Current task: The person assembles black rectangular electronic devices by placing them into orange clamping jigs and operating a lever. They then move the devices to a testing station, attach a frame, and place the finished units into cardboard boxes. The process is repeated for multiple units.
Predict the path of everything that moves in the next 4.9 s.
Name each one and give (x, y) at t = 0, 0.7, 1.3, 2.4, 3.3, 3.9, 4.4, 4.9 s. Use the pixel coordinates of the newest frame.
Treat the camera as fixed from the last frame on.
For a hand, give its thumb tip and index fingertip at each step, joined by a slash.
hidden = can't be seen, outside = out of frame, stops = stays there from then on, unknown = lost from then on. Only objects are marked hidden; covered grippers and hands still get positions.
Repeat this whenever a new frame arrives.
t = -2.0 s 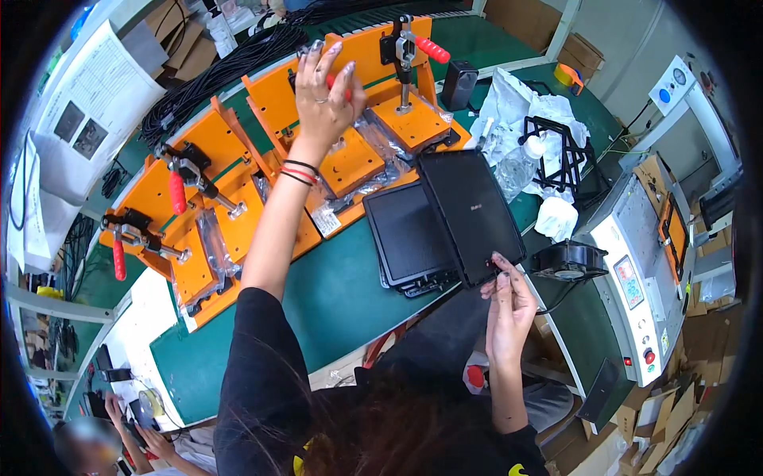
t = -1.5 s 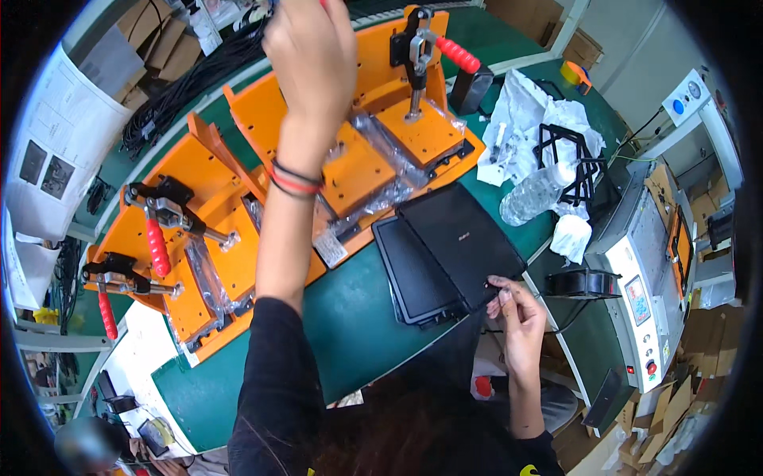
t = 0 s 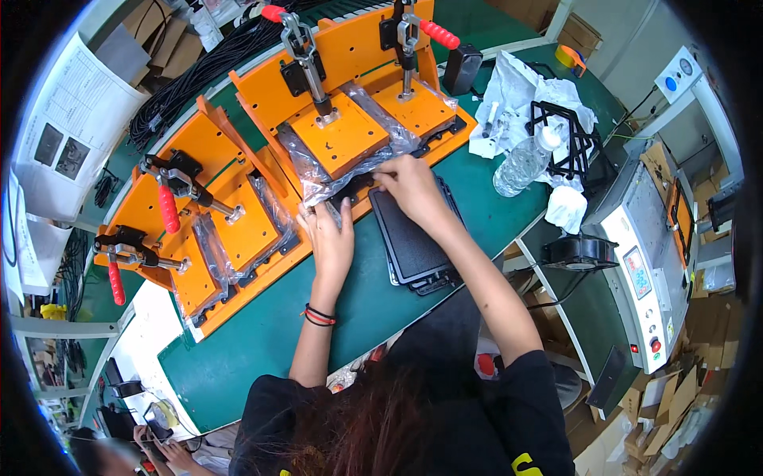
black tablet back cover: hidden (359, 178) (414, 188) (498, 239) (427, 215) (418, 220) (405, 216) hidden
red-handled clamp lever: (273, 13) (273, 13) (273, 13) (317, 56) (332, 77) stops
left hand: (346, 202)/(322, 193) (298, 173)/(314, 162) (278, 141)/(269, 128) (393, 29)/(352, 52) (379, 237)/(377, 216) (360, 197)/(393, 210) (356, 188)/(398, 201) (338, 291)/(343, 233)
right hand: (381, 175)/(380, 169) (372, 164)/(368, 154) (444, 180)/(438, 191) (541, 281)/(539, 282) (459, 252)/(460, 258) (475, 195)/(466, 214) (436, 194)/(429, 203) (460, 279)/(453, 190)

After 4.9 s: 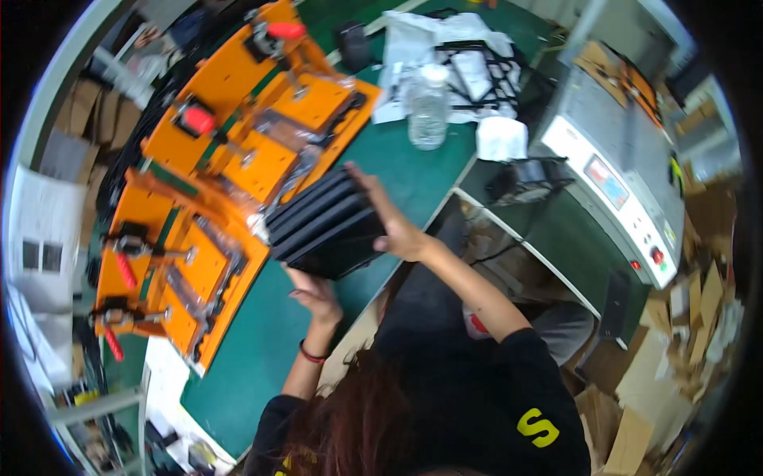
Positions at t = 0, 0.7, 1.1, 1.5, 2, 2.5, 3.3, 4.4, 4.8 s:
black tablet back cover: hidden hidden (357, 247) (352, 227) (349, 216) (361, 216) stops
stack of black tablet covers: (327, 225) (329, 234) (347, 235) (349, 229) (351, 220) (369, 223) stops
left hand: (280, 297)/(277, 243) (286, 292)/(290, 250) (288, 255)/(327, 228) (298, 229)/(339, 210) (284, 238)/(310, 217) (311, 161)/(307, 164) (354, 143)/(352, 121) (623, 239)/(637, 219) (622, 237)/(632, 215)
right hand: (375, 251)/(351, 167) (371, 277)/(367, 182) (364, 190)/(371, 174) (343, 167)/(342, 191) (364, 158)/(370, 169) (404, 259)/(435, 224) (443, 272)/(490, 239) (544, 451)/(546, 451) (539, 459)/(542, 460)

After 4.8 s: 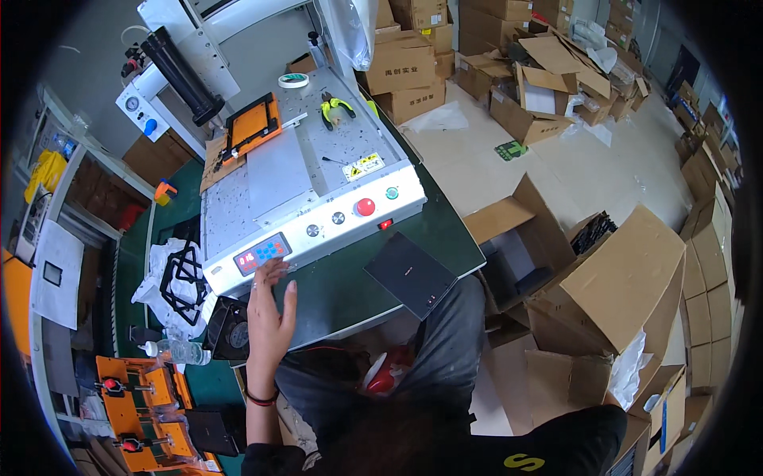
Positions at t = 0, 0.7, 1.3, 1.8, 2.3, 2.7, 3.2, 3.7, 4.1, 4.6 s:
black rectangular plastic frame: hidden hidden (631, 366) (622, 378) (620, 356) (384, 404) (383, 391) (422, 371) (247, 142) (244, 175)
black rectangular plastic frame: (253, 124) (253, 124) (253, 124) (253, 124) (253, 124) (253, 124) (257, 143) (235, 137) (150, 342) (167, 366)
left hand: (287, 285)/(274, 261) (263, 272)/(254, 251) (255, 313)/(253, 289) (260, 331)/(259, 305) (363, 368)/(370, 352) (278, 331)/(278, 314) (272, 133)/(230, 142) (251, 121)/(234, 140) (140, 387)/(166, 304) (163, 411)/(168, 336)
right hand: (603, 352)/(607, 346) (601, 368)/(608, 358) (630, 368)/(631, 361) (638, 364)/(634, 350) (610, 361)/(615, 352) (410, 422)/(402, 408) (410, 409)/(405, 398) (462, 376)/(464, 359) (272, 187)/(266, 176) (258, 189)/(258, 183)

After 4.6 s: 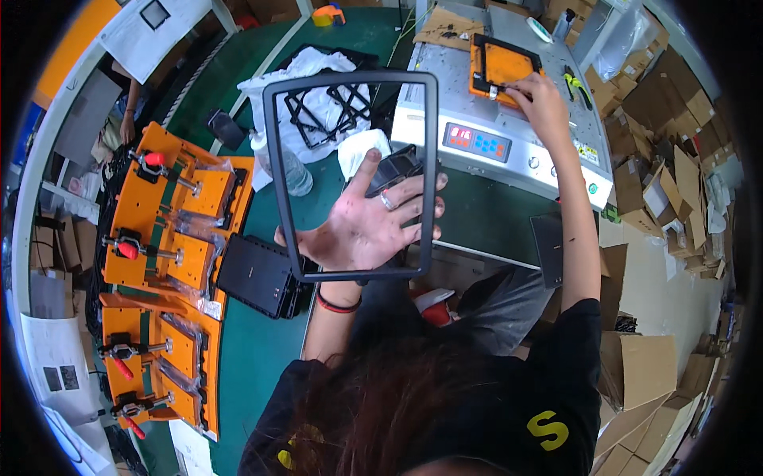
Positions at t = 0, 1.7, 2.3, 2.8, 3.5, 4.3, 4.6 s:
black rectangular plastic frame: (352, 176) (500, 263) (468, 243) (466, 221) (479, 223) (451, 278) (345, 326)
flat black back panel: (547, 250) (547, 250) (556, 246) (497, 229) (472, 224) (440, 280) (341, 314)
left hand: (271, 231)/(381, 142) (468, 264)/(528, 284) (464, 244)/(501, 241) (473, 274)/(488, 210) (472, 223)/(495, 198) (461, 332)/(475, 241) (323, 378)/(358, 262)
right hand: (512, 92)/(511, 88) (568, 248)/(484, 176) (563, 272)/(580, 248) (501, 293)/(527, 236) (479, 287)/(504, 229) (457, 332)/(462, 284) (418, 328)/(393, 290)

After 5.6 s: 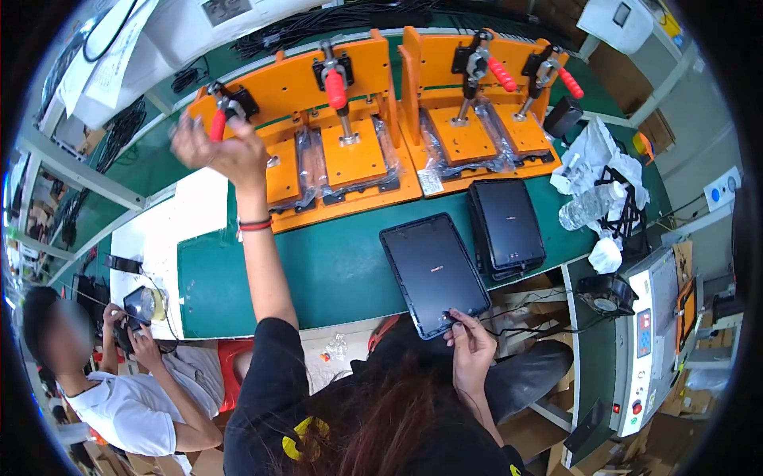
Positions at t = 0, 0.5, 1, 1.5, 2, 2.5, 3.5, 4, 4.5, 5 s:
red-handled clamp lever: (218, 126) (202, 59) (219, 128) stops
black rectangular plastic frame: (434, 274) (294, 236) (281, 206) (276, 202) hidden hidden hidden hidden hidden hidden
flat black back panel: (434, 274) (292, 236) (280, 206) (275, 203) hidden hidden hidden hidden hidden hidden
black tablet back cover: hidden hidden hidden hidden hidden (281, 205) (317, 259) (385, 285) (414, 280) (528, 214)
left hand: (242, 114)/(209, 109) (208, 20)/(208, 8) (237, 242)/(240, 236) (223, 198)/(236, 195) (223, 189)/(234, 187) (235, 181)/(242, 177) (233, 151)/(248, 155) (136, 34)/(161, 5) (350, 171)/(354, 142) (505, 141)/(510, 153)
right hand: (456, 325)/(453, 310) (318, 269)/(312, 258) (279, 220)/(277, 208) (277, 208)/(272, 205) (301, 201)/(307, 186) (277, 197)/(272, 204) (328, 305)/(324, 307) (394, 330)/(387, 334) (421, 337)/(413, 335) (529, 269)/(522, 268)

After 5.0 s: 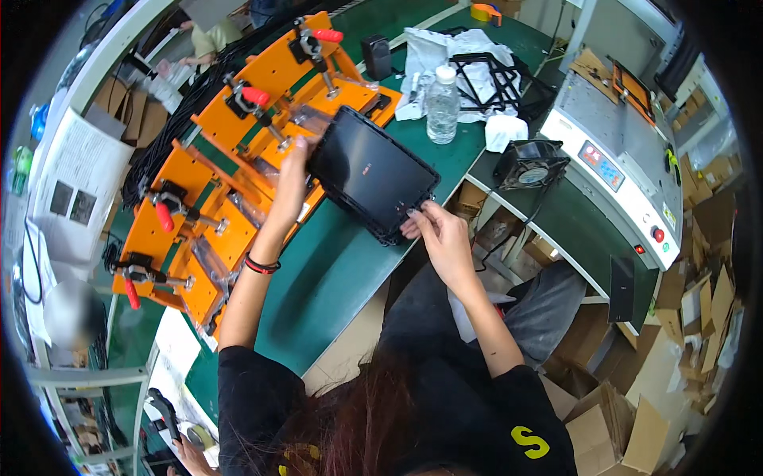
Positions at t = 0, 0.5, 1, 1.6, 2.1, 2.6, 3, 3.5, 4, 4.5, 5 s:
stack of black tablet covers: (367, 205) (367, 205) (379, 191) (374, 198) (321, 284) (228, 397) (189, 367) (173, 345) (179, 369) hidden hidden
black tablet back cover: (372, 173) (367, 178) (381, 179) (372, 189) (311, 282) (220, 399) (183, 367) (167, 343) (174, 366) hidden hidden
left hand: (298, 140)/(325, 138) (290, 124)/(345, 119) (312, 144)/(334, 136) (328, 204)/(333, 190) (282, 299)/(289, 279) (215, 416)/(220, 404) (171, 384)/(178, 372) (151, 367)/(153, 356) (389, 348)/(407, 309) (556, 306)/(557, 311) (591, 234)/(590, 232)
right hand: (413, 215)/(410, 218) (407, 219)/(397, 189) (414, 221)/(404, 197) (388, 170)/(380, 159) (340, 260)/(328, 229) (230, 383)/(216, 357) (187, 358)/(179, 333) (177, 338)/(174, 315) (385, 315)/(386, 264) (634, 382)/(647, 371) (572, 452)/(573, 450)

